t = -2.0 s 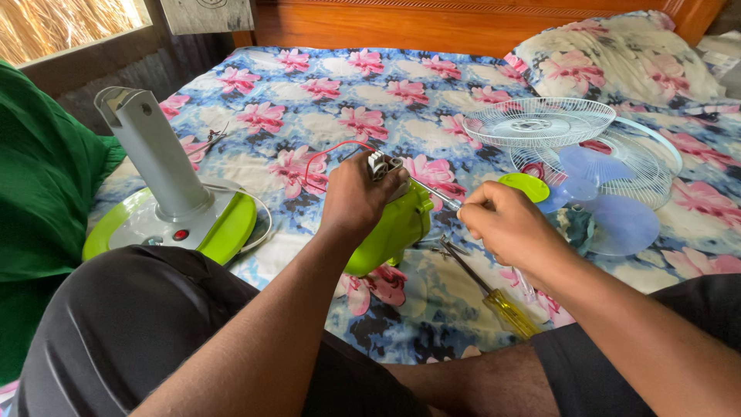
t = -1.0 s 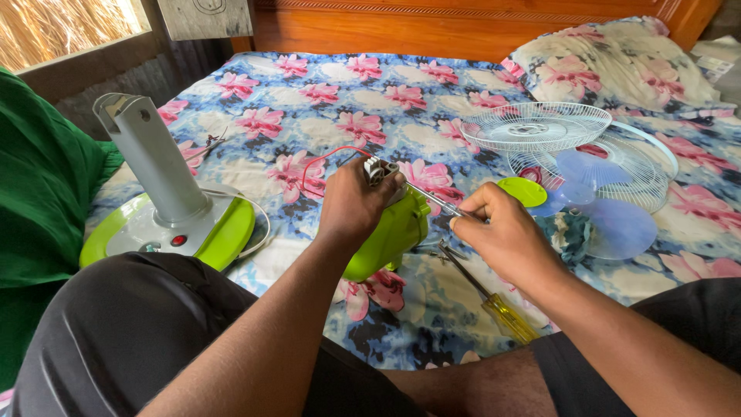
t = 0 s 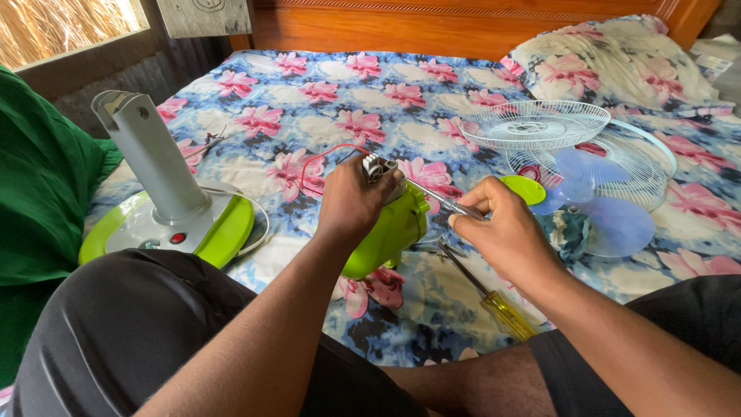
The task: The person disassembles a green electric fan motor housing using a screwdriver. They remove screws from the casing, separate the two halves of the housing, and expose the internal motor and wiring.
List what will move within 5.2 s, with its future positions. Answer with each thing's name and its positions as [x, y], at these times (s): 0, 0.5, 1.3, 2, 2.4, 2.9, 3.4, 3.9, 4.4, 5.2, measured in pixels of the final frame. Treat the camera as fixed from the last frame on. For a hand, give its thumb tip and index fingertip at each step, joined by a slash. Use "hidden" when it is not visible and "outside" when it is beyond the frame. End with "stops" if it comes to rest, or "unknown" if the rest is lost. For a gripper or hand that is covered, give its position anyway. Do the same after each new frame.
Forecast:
right hand: [452, 220]/[464, 207] [453, 209]/[450, 223] [459, 207]/[450, 221] [439, 215]/[441, 211] [443, 214]/[452, 210] [448, 216]/[452, 218] [458, 209]/[448, 221] [433, 216]/[443, 220] [449, 211]/[439, 220] [438, 205]/[434, 212]

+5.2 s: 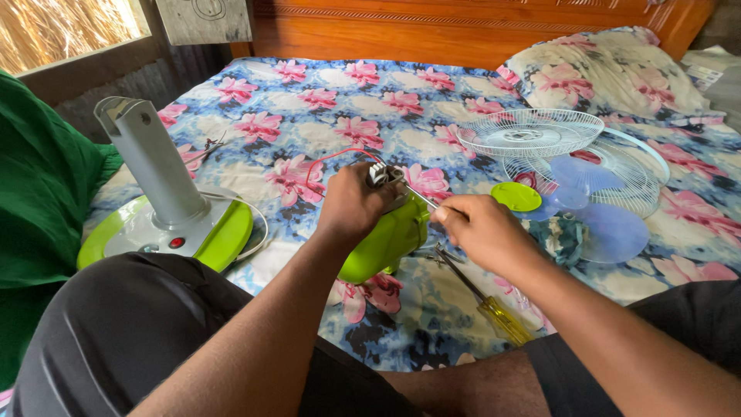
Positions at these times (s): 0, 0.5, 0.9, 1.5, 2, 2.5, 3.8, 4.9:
green fan motor housing: [382, 234] [382, 233] [384, 235] [377, 234] [374, 232] [373, 232] [405, 200] [409, 213]
slim metal screwdriver: [446, 214] [452, 227] [454, 226] [458, 228] [459, 233] [457, 235] [425, 315] [425, 315]
left hand: [399, 188]/[387, 182] [398, 188]/[389, 183] [401, 190]/[386, 185] [396, 193]/[378, 187] [386, 185]/[376, 185] [389, 185]/[365, 170] [356, 144]/[359, 154] [355, 161]/[355, 172]
right hand: [435, 211]/[431, 218] [442, 210]/[434, 224] [442, 209]/[437, 223] [446, 213]/[440, 232] [447, 216]/[441, 232] [445, 221]/[436, 236] [443, 204]/[444, 192] [441, 220]/[447, 217]

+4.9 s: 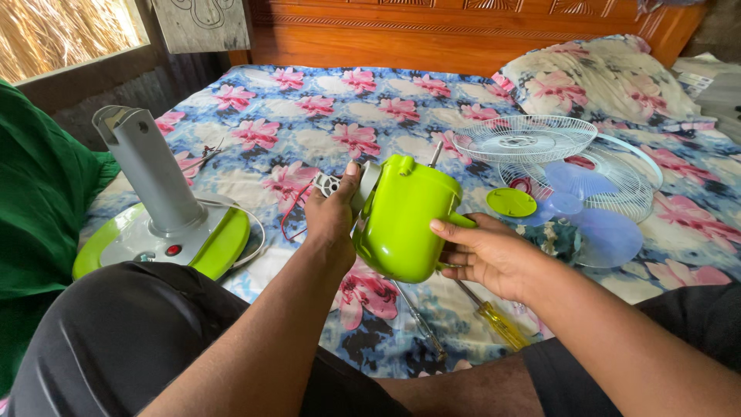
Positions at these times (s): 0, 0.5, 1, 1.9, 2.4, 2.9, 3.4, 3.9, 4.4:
green fan motor housing: [405, 219] [407, 215] [406, 196] [418, 195] [385, 184] [389, 183] [386, 177] [379, 187] [403, 208]
small green oscillation knob: hidden [449, 256] [464, 221] [477, 226] [434, 174] [434, 180] [407, 186] [434, 207] [442, 253]
left hand: [352, 167]/[352, 178] [347, 170]/[351, 184] [332, 180]/[353, 188] [344, 168]/[358, 172] [322, 201]/[350, 182] [334, 197]/[364, 178] [345, 184]/[388, 161] [310, 176]/[342, 168] [358, 169]/[363, 186]
right hand: [437, 225]/[444, 222] [429, 230]/[455, 216] [456, 185]/[475, 164] [477, 178]/[453, 188] [439, 186]/[439, 168] [433, 190]/[437, 183] [391, 236]/[428, 163] [417, 221]/[428, 203] [435, 218]/[423, 221]

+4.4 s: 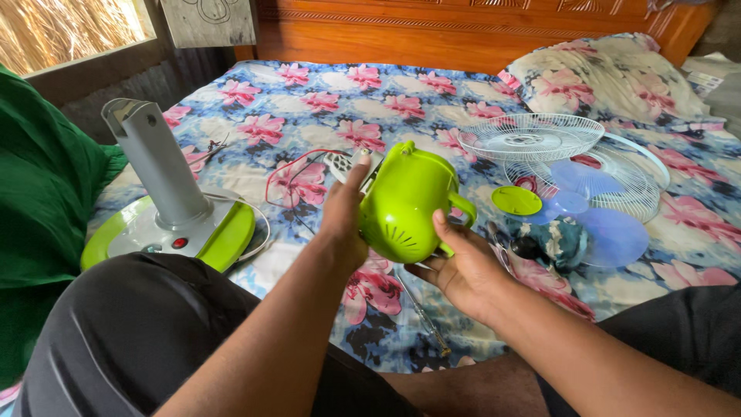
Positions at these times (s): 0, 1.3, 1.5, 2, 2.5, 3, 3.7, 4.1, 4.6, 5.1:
green fan motor housing: [408, 204] [350, 169] [352, 170] [353, 173] [368, 174] [369, 176] [358, 177] [405, 186] stops
slim metal screwdriver: [424, 317] [470, 225] [479, 206] [478, 211] [484, 221] [480, 224] [447, 299] [441, 321] stops
small green oscillation knob: [446, 249] [382, 183] [386, 186] [386, 188] [403, 200] [403, 205] [397, 198] [436, 230] [433, 222] [432, 225]
left hand: [363, 165]/[367, 182] [311, 169]/[341, 176] [314, 170]/[342, 177] [317, 170]/[345, 178] [340, 168]/[358, 177] [342, 170]/[354, 179] [333, 169]/[345, 178] [387, 181]/[376, 193] [377, 181]/[378, 190] [382, 180]/[385, 190]
right hand: [440, 214]/[428, 217] [446, 288]/[443, 283] [485, 218]/[504, 225] [481, 218]/[501, 226] [473, 212]/[467, 236] [468, 212]/[457, 235] [449, 284]/[449, 279] [436, 218]/[434, 232] [430, 225]/[434, 224] [430, 230]/[434, 231]

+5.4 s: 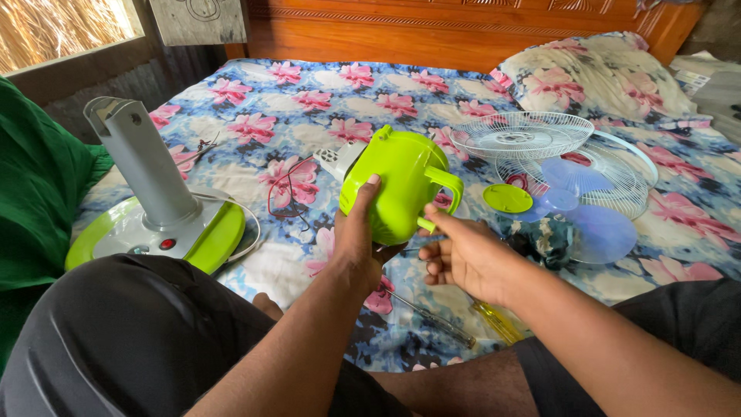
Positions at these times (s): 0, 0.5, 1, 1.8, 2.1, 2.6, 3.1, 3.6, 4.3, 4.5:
green fan motor housing: [394, 185] [393, 185] [395, 187] [396, 186] [396, 186] [395, 185] [395, 186] [390, 186] [368, 176] [360, 170]
small green oscillation knob: [427, 225] hidden hidden [425, 222] [429, 224] [428, 219] [429, 221] [426, 222] [497, 233] [509, 233]
left hand: [372, 179]/[368, 192] [372, 179]/[370, 189] [374, 180]/[371, 189] [375, 180]/[369, 193] [373, 179]/[370, 192] [371, 179]/[376, 188] [372, 180]/[370, 195] [368, 180]/[368, 191] [330, 179]/[354, 187] [317, 180]/[348, 185]
right hand: [429, 218]/[424, 236] [428, 220]/[429, 227] [428, 222]/[429, 228] [429, 223]/[429, 228] [433, 215]/[426, 234] [423, 224]/[428, 225] [426, 226]/[432, 221] [433, 225]/[431, 220] [498, 220]/[502, 226] [509, 222]/[511, 228]

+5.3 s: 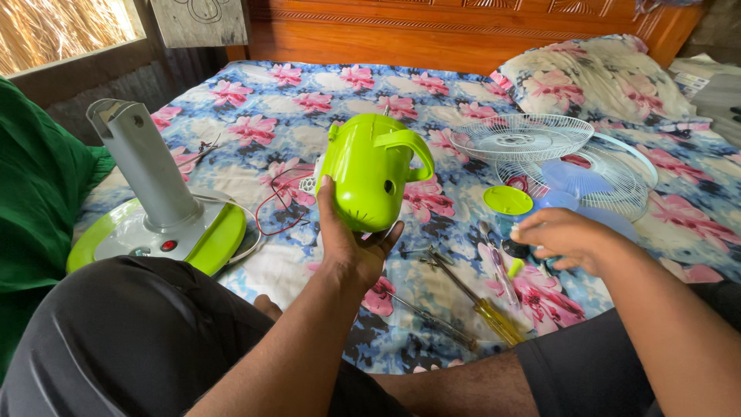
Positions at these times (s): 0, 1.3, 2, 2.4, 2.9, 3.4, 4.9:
green fan motor housing: [365, 171] [437, 181] [437, 190] [437, 191] [424, 188] [399, 202] [368, 228]
yellow-handled screwdriver: [479, 305] [479, 305] [479, 305] [479, 305] [479, 305] [479, 305] [522, 250]
left hand: [322, 181]/[354, 189] [409, 194]/[391, 186] [435, 202]/[418, 205] [425, 211]/[402, 212] [393, 165]/[382, 142] [362, 168]/[343, 163] [346, 192]/[323, 176]
right hand: [514, 238]/[520, 233] [498, 186]/[462, 202] [462, 192]/[439, 197] [450, 207]/[452, 192] [447, 208]/[444, 177] [454, 188]/[435, 200] [506, 247]/[500, 247]

